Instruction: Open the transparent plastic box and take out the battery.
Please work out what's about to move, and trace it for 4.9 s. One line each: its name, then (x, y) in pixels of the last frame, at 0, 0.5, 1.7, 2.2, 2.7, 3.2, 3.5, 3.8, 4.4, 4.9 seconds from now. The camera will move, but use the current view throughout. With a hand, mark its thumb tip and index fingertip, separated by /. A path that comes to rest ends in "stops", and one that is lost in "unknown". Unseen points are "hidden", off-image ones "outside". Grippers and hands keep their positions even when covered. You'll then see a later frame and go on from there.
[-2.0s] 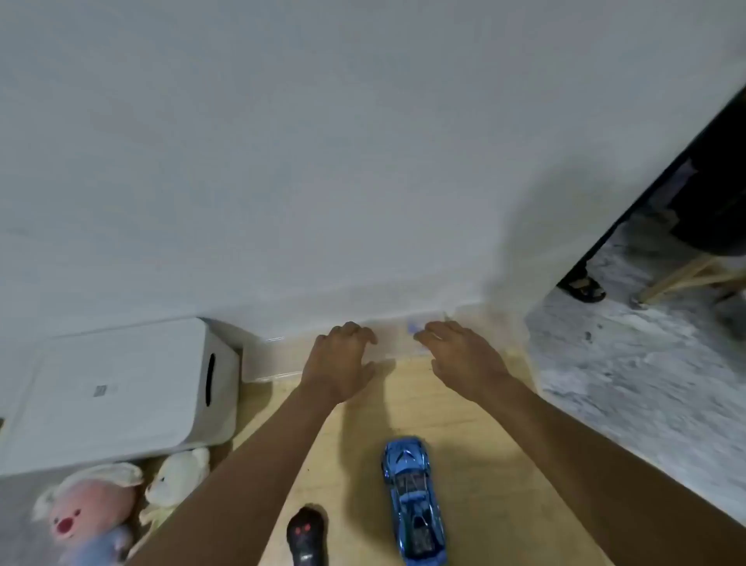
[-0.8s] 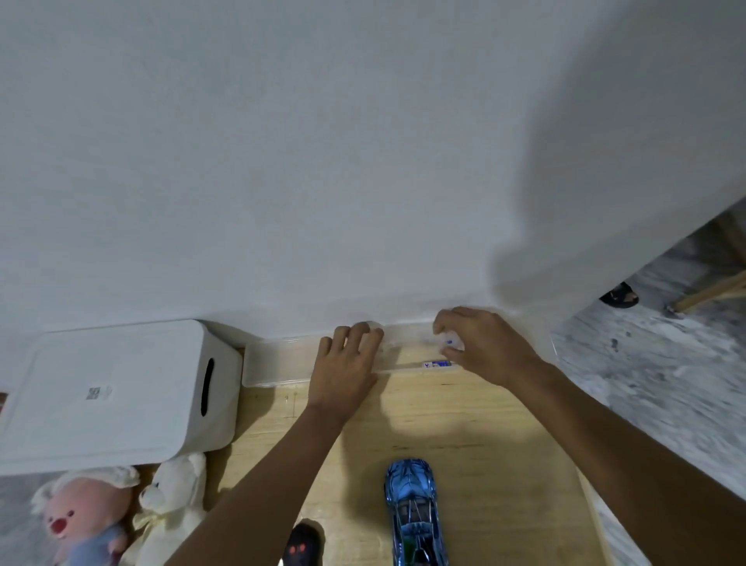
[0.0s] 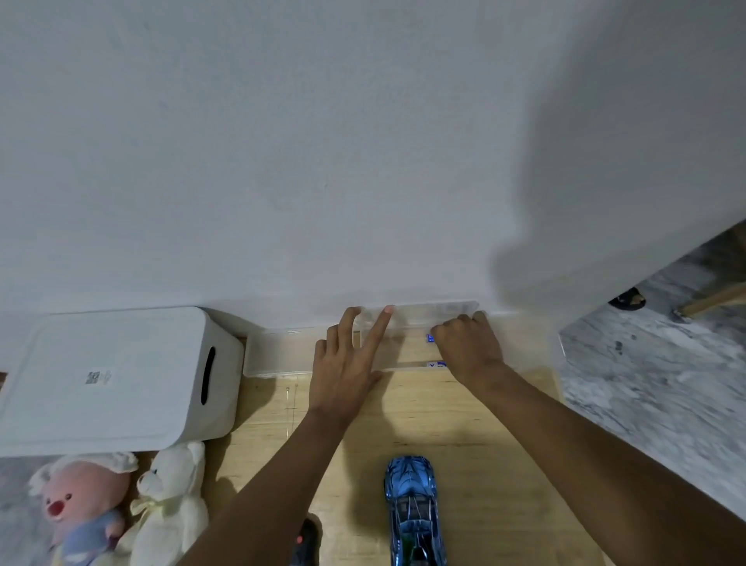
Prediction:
bunch of blue and white batteries: (434, 341) (436, 347) (440, 344) hidden hidden hidden (437, 341) (427, 390) (420, 390) (421, 386)
right hand: (462, 341)/(443, 337) (444, 345)/(438, 335) (438, 348)/(448, 343) (463, 343)/(456, 336) (462, 341)/(455, 331) (457, 343)/(451, 335) (429, 345)/(431, 338) (420, 392)/(416, 382) (420, 400)/(415, 379) (434, 397)/(432, 382)

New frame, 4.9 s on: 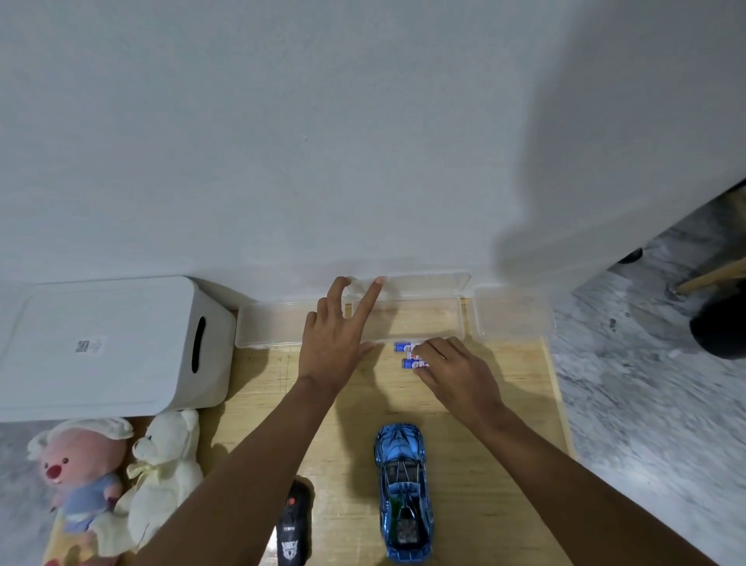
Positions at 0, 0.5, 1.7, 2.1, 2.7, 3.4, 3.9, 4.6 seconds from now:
clear plastic box with hinged lid: (274, 323) (274, 323) (288, 324) (289, 324) (289, 323) (294, 322) (288, 317) (299, 316)
left hand: (372, 348)/(370, 275) (372, 353)/(367, 290) (251, 364)/(263, 341) (250, 372)/(258, 347) (271, 350)/(260, 325) (295, 338)/(256, 287) (296, 341)/(247, 283) (298, 337)/(251, 281)
right hand: (424, 368)/(422, 353) (454, 308)/(451, 287) (349, 354)/(321, 331) (332, 339)/(316, 329) (326, 336)/(312, 323) (317, 314)/(319, 308) (313, 327)/(312, 323) (309, 333)/(306, 328)

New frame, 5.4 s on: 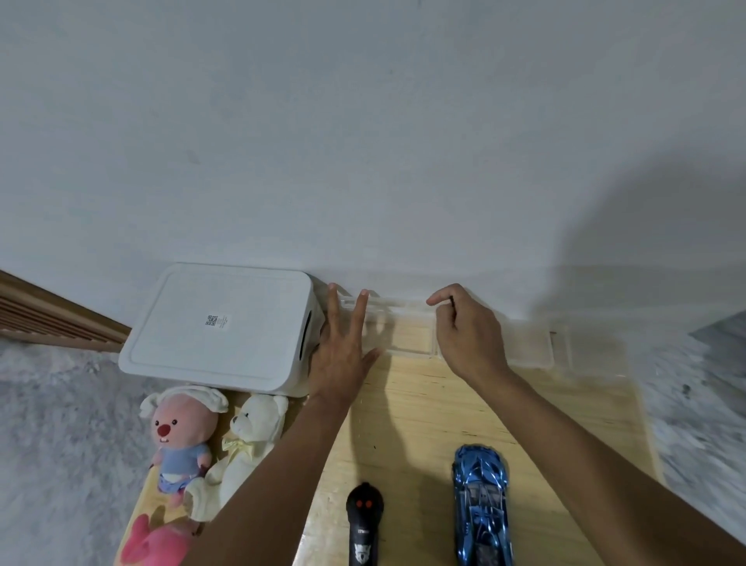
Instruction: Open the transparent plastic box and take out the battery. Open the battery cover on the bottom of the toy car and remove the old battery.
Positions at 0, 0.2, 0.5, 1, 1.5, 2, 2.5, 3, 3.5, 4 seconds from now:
clear plastic box with hinged lid: (396, 327) (394, 329) (382, 334) stops
small black screwdriver: hidden hidden hidden hidden hidden (581, 522) (548, 563) (521, 535) (492, 506) (458, 513)
blue toy car: (481, 508) (481, 508) (481, 508) (480, 509) (475, 494) (483, 456) (459, 489) (445, 487) (429, 486) (414, 479)
left hand: (388, 350)/(362, 289) (384, 354)/(360, 296) (391, 364)/(362, 313) (479, 474)/(465, 437) (476, 478)/(480, 443) (472, 439)/(496, 400) (447, 496)/(451, 431) (456, 557)/(445, 481) (439, 556)/(422, 489) (422, 548)/(406, 475)
right hand: (448, 303)/(432, 300) (429, 316)/(424, 304) (480, 339)/(460, 340) (510, 523)/(509, 460) (502, 508)/(506, 466) (514, 483)/(516, 452) (480, 522)/(479, 488) (467, 545)/(492, 527) (489, 498)/(488, 479) (451, 478)/(462, 463)

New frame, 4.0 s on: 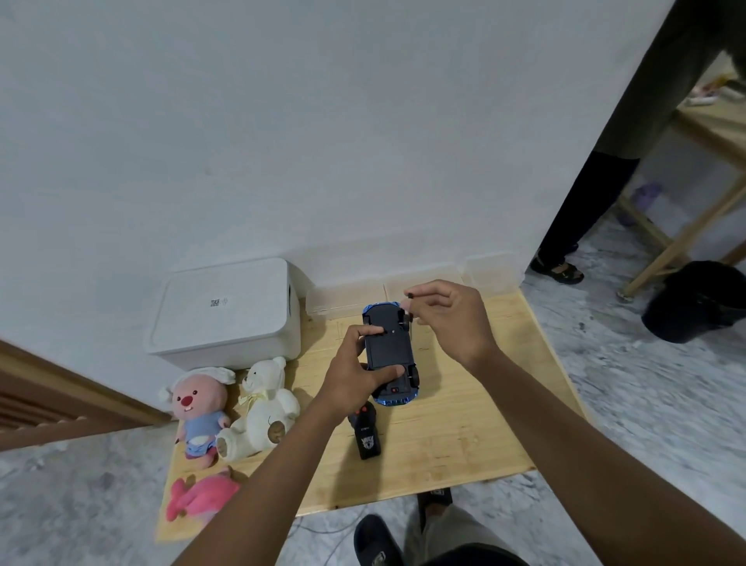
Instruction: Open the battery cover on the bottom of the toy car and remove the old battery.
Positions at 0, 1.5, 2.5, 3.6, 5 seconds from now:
small black screwdriver: (410, 313) (400, 311) (393, 316) (403, 325) (459, 371)
blue toy car: (389, 352) (388, 356) (391, 361) (400, 364) (408, 364)
left hand: (401, 369)/(382, 334) (399, 370)/(378, 336) (403, 376)/(379, 340) (414, 381)/(389, 342) (418, 385)/(402, 344)
right hand: (404, 303)/(408, 296) (400, 311)/(410, 308) (396, 314)/(393, 306) (405, 317)/(403, 312) (451, 365)/(457, 361)

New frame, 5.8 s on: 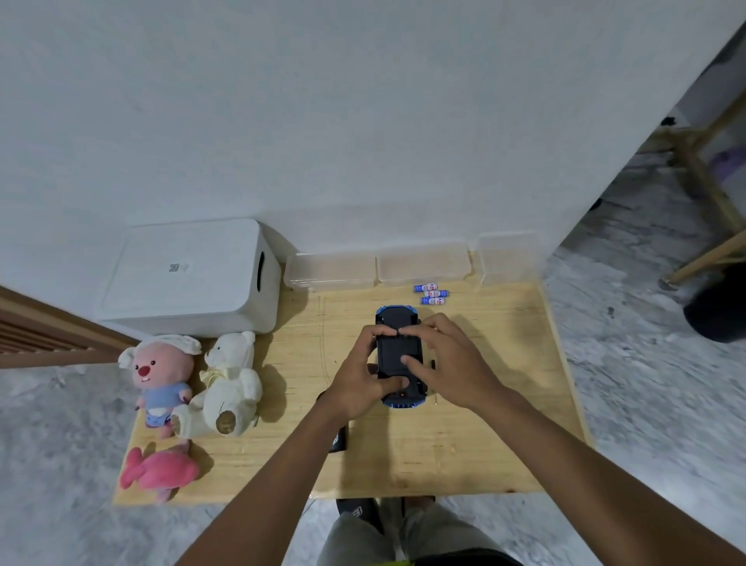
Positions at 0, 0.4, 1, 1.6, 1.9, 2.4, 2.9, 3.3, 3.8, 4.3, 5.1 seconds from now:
blue toy car: (400, 356) (402, 355) (403, 345) (399, 342) (397, 340) (400, 342) (409, 343) (408, 332) (402, 328) (392, 331) (395, 332)
black battery cover: (399, 354) (402, 351) (403, 342) (398, 338) (396, 334) (475, 340) (493, 353) (498, 357) stops
blue and white AA battery: hidden hidden hidden hidden hidden (409, 327) (409, 327) (409, 327) (406, 320) (395, 314) hidden
left hand: (404, 382)/(395, 338) (409, 382)/(394, 330) (410, 377)/(395, 323) (404, 374)/(389, 311) (404, 373)/(389, 308) (408, 371)/(387, 306) (415, 375)/(394, 307) (422, 371)/(393, 303) (431, 367)/(393, 302) (413, 365)/(374, 301) (412, 369)/(379, 302)
right hand: (405, 360)/(400, 330) (403, 368)/(400, 336) (410, 355)/(409, 319) (408, 354)/(402, 315) (404, 354)/(397, 312) (481, 360)/(478, 324) (478, 353)/(479, 335) (408, 328)/(422, 327) (401, 324)/(413, 315) (388, 315)/(396, 309) (389, 335)/(403, 324)

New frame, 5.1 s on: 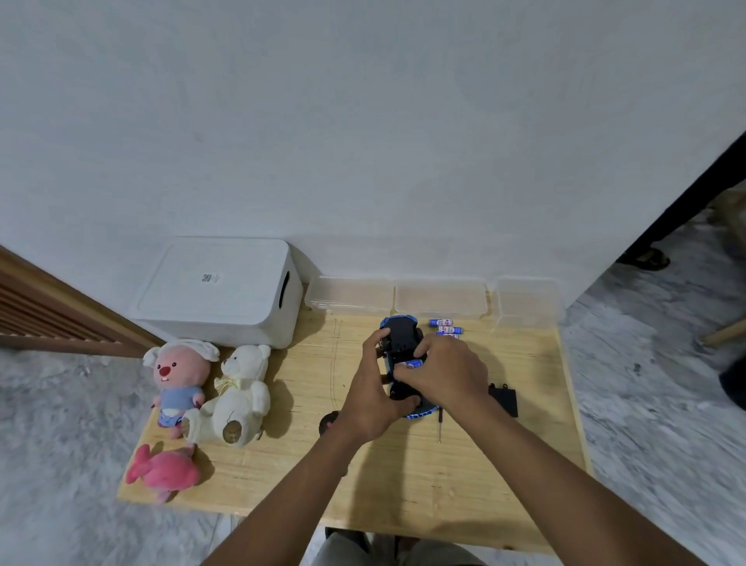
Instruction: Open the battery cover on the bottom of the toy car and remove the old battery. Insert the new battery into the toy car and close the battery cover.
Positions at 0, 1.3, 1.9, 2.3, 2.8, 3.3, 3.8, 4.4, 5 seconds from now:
blue toy car: (404, 363) (414, 373) (402, 362) (395, 366) (398, 366) (406, 371) (394, 383) (389, 371) (389, 371)
blue and white AA battery: hidden (449, 376) (431, 376) (432, 370) (433, 373) (438, 357) (458, 377) (526, 347) (585, 321)
left hand: (418, 402)/(392, 331) (428, 416)/(398, 339) (419, 409)/(387, 335) (407, 408)/(376, 336) (406, 408)/(376, 337) (408, 412)/(388, 336) (388, 421)/(381, 352) (398, 384)/(391, 319) (518, 333)/(523, 286)
right hand: (398, 366)/(414, 357) (436, 370)/(435, 381) (402, 373)/(425, 374) (398, 372)/(416, 376) (409, 378)/(411, 361) (425, 349)/(409, 346) (441, 370)/(433, 381) (463, 344)/(488, 379) (555, 329)/(566, 288)

